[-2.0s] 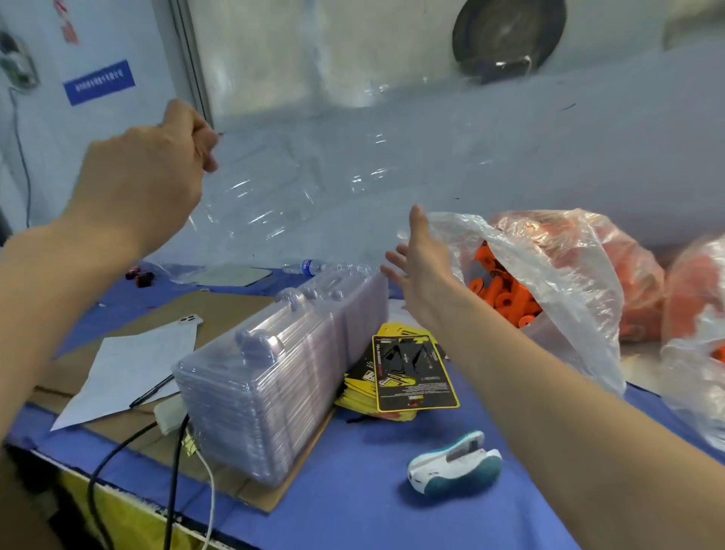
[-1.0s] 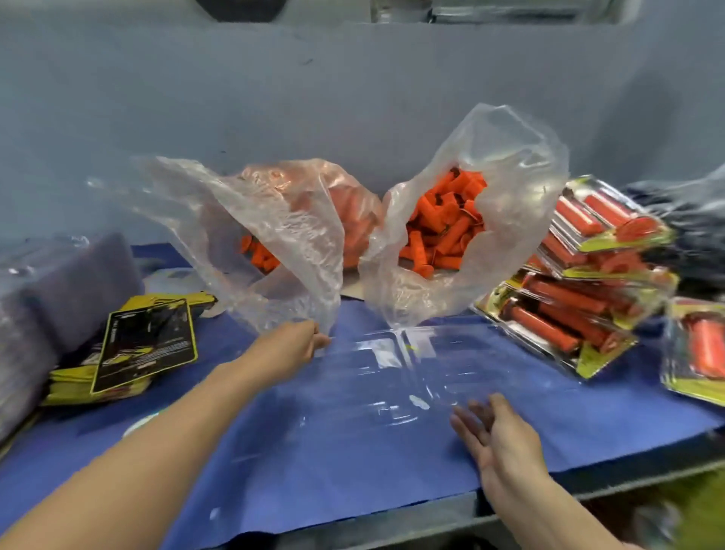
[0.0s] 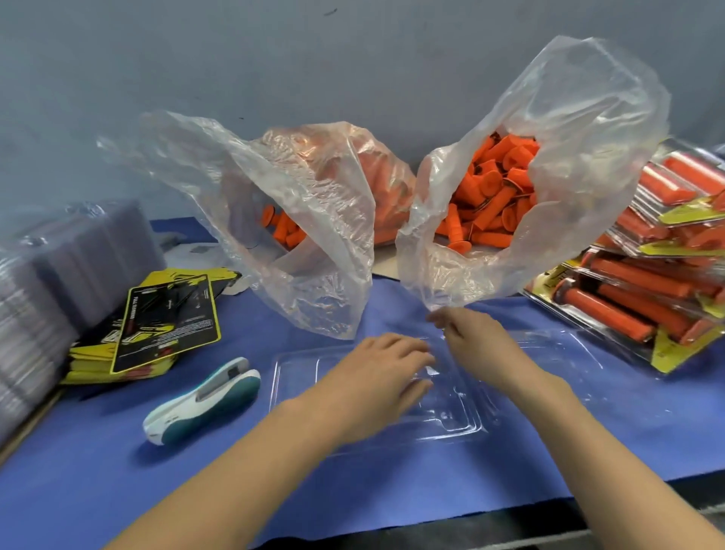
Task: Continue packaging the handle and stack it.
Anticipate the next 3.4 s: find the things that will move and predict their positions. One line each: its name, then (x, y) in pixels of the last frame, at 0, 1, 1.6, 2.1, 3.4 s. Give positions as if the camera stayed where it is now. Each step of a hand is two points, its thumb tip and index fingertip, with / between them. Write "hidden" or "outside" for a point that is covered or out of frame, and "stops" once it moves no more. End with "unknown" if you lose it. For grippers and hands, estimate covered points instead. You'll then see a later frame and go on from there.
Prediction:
black and yellow insert card: (168, 322) (168, 322) (175, 308) (165, 307) (105, 304)
left hand: (429, 376)/(436, 352) (321, 318)/(329, 311) (154, 306)/(157, 320) (152, 301)/(157, 316) (128, 295)/(143, 308)
right hand: (451, 324)/(429, 317) (417, 314)/(404, 310) (367, 314)/(351, 308) (294, 335)/(272, 325) (149, 304)/(147, 337)

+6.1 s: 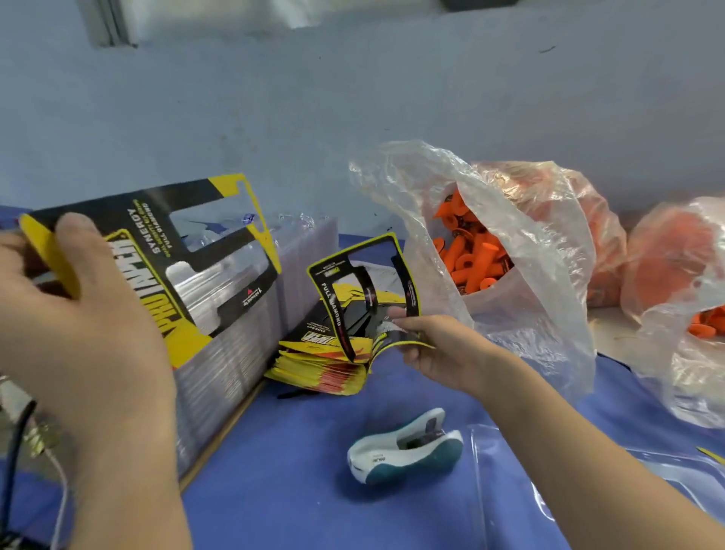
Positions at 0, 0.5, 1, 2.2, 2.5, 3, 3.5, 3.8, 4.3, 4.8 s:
clear plastic clamshell pack: (668, 493) (668, 493) (668, 493) (668, 493) (668, 493) (668, 493) (668, 493) outside (718, 545) (721, 543)
black and yellow insert card: hidden hidden (217, 268) (659, 527) (683, 544) (653, 540) (653, 541) (647, 541) (605, 527) (608, 528)
black and yellow insert card: hidden hidden (338, 330) (354, 341) stops

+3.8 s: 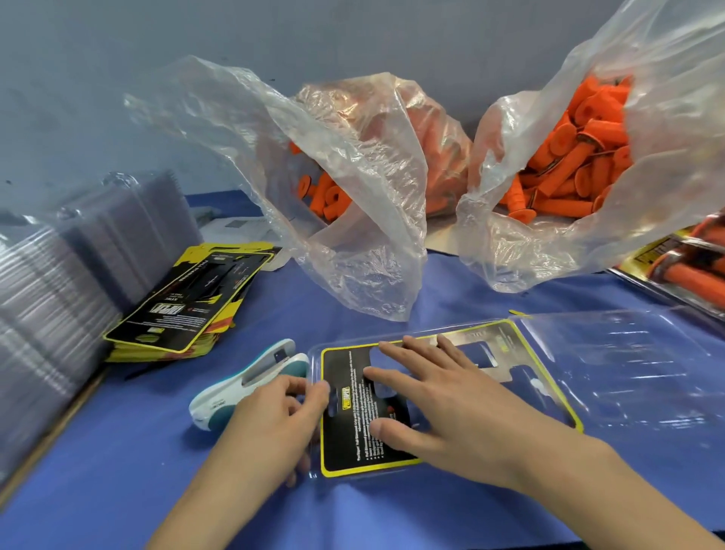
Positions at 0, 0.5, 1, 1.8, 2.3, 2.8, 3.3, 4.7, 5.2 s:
clear plastic clamshell pack: (549, 374) (529, 380) (534, 377) (538, 375) (536, 375) (537, 374) (539, 372) (545, 365) (537, 366)
black and yellow insert card: (442, 395) (422, 393) (421, 394) (421, 392) (421, 394) (422, 394) (424, 389) (418, 381) (419, 377)
left hand: (322, 379)/(323, 399) (334, 389)/(323, 403) (331, 386)/(321, 400) (330, 387)/(323, 398) (331, 387)/(323, 394) (299, 367)/(302, 373) (348, 391)/(346, 372) (418, 449)/(429, 437) (419, 441)/(423, 446)
right hand: (369, 421)/(358, 358) (469, 318)/(451, 291) (464, 346)/(443, 324) (431, 361)/(412, 345) (475, 344)/(459, 339) (462, 352)/(445, 342) (428, 372)/(408, 343) (459, 459)/(466, 429) (530, 431)/(523, 432)

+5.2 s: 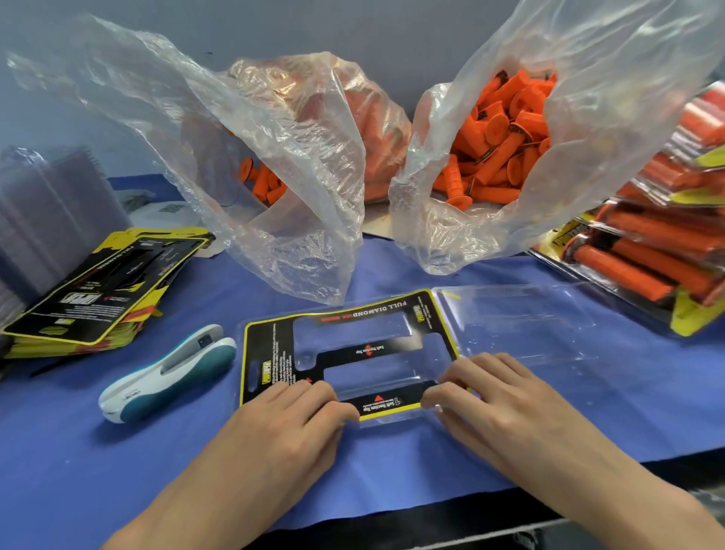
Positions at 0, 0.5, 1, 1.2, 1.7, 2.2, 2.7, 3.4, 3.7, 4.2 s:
black and yellow insert card: (349, 357) (335, 357) (323, 355) (327, 358) (340, 370) stops
orange handlebar grip: (454, 183) (454, 183) (454, 183) (454, 183) (454, 183) (454, 183) (454, 183) (454, 183) (460, 172) (482, 168)
left hand: (337, 416)/(344, 421) (322, 423)/(334, 425) (321, 434)/(329, 421) (329, 444)/(335, 421) (260, 360)/(271, 337) (163, 288)/(170, 279) (263, 193)/(269, 190) (465, 195)/(490, 196) (474, 203)/(472, 190) (481, 159)/(479, 152)
right hand: (441, 400)/(436, 401) (454, 392)/(458, 398) (459, 399)/(444, 405) (461, 401)/(437, 391) (448, 398)/(428, 358) (358, 290)/(337, 264) (349, 257)/(332, 238) (488, 209)/(479, 197) (509, 209)/(499, 200) (508, 206)/(497, 194)

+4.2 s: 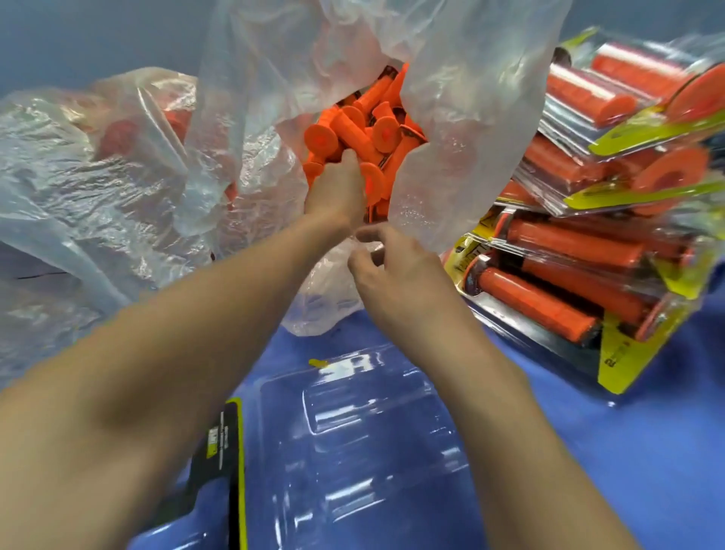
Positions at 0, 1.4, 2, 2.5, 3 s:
orange handlebar grip: (365, 184) outside outside outside outside
left hand: (354, 174)/(354, 166) outside outside outside outside
right hand: (359, 243)/(351, 225) outside (207, 352)/(162, 336) (211, 443)/(186, 438) (214, 464)/(178, 455)

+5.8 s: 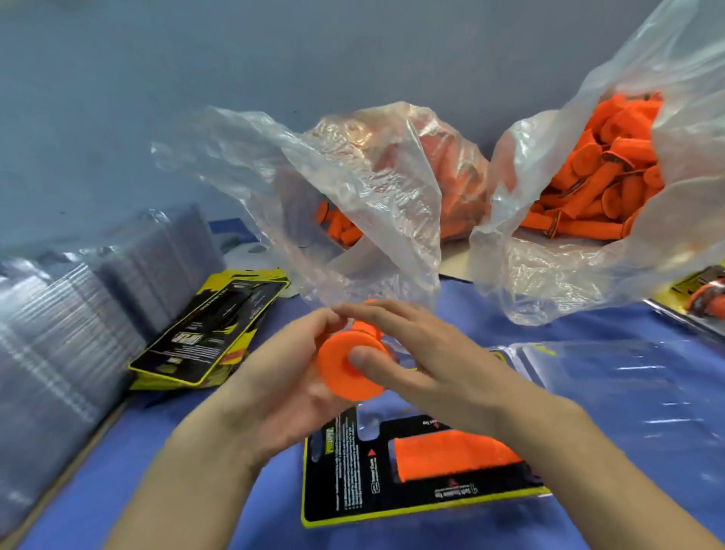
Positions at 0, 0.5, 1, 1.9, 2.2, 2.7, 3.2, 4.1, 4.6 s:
orange handlebar grip: (464, 454) (464, 454) (464, 454) (464, 454) (464, 454) (464, 454) (447, 443) (445, 436) (457, 438)
orange handlebar grip: (357, 354) (387, 309) (410, 319) (423, 393) stops
left hand: (354, 321)/(384, 326) (377, 297)/(372, 290) (348, 298)/(361, 288) (385, 410)/(378, 368) (390, 425)/(378, 372) (325, 372)/(319, 344) (375, 440)/(358, 359) (294, 402)/(301, 418) (318, 399)/(335, 378)
right hand: (350, 352)/(332, 309) (393, 288)/(383, 314) (423, 337)/(413, 291) (503, 366)/(470, 347) (504, 376)/(467, 365) (468, 347)/(441, 318) (444, 385)/(439, 366) (437, 495)/(433, 457) (452, 473)/(454, 480)

